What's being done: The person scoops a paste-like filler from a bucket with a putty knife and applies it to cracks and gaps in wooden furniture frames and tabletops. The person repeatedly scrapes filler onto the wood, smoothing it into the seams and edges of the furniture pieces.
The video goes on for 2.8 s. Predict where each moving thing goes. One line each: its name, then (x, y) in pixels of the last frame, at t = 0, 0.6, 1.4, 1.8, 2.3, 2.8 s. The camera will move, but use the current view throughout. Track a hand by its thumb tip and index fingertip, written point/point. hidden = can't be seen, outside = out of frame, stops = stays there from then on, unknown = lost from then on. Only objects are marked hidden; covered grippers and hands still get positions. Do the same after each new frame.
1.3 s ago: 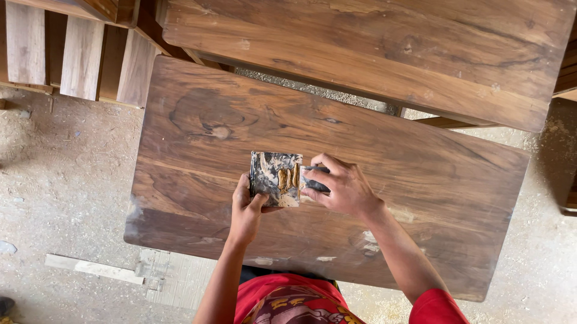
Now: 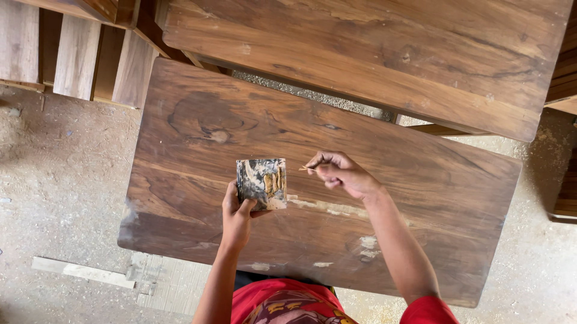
square mottled palette with filler: (261, 184) (277, 182) (280, 182) (280, 184) (264, 185) (241, 189)
small flat putty scraper: (311, 168) (315, 184) (311, 181) (308, 181) (336, 175) (346, 156)
left hand: (253, 200)/(251, 178) (266, 195)/(265, 176) (269, 196)/(268, 175) (270, 198)/(268, 178) (256, 199)/(253, 178) (235, 202)/(231, 187)
right hand: (313, 172)/(309, 172) (299, 197)/(302, 179) (300, 193)/(307, 178) (300, 192)/(307, 179) (339, 165)/(323, 165) (339, 146)/(337, 149)

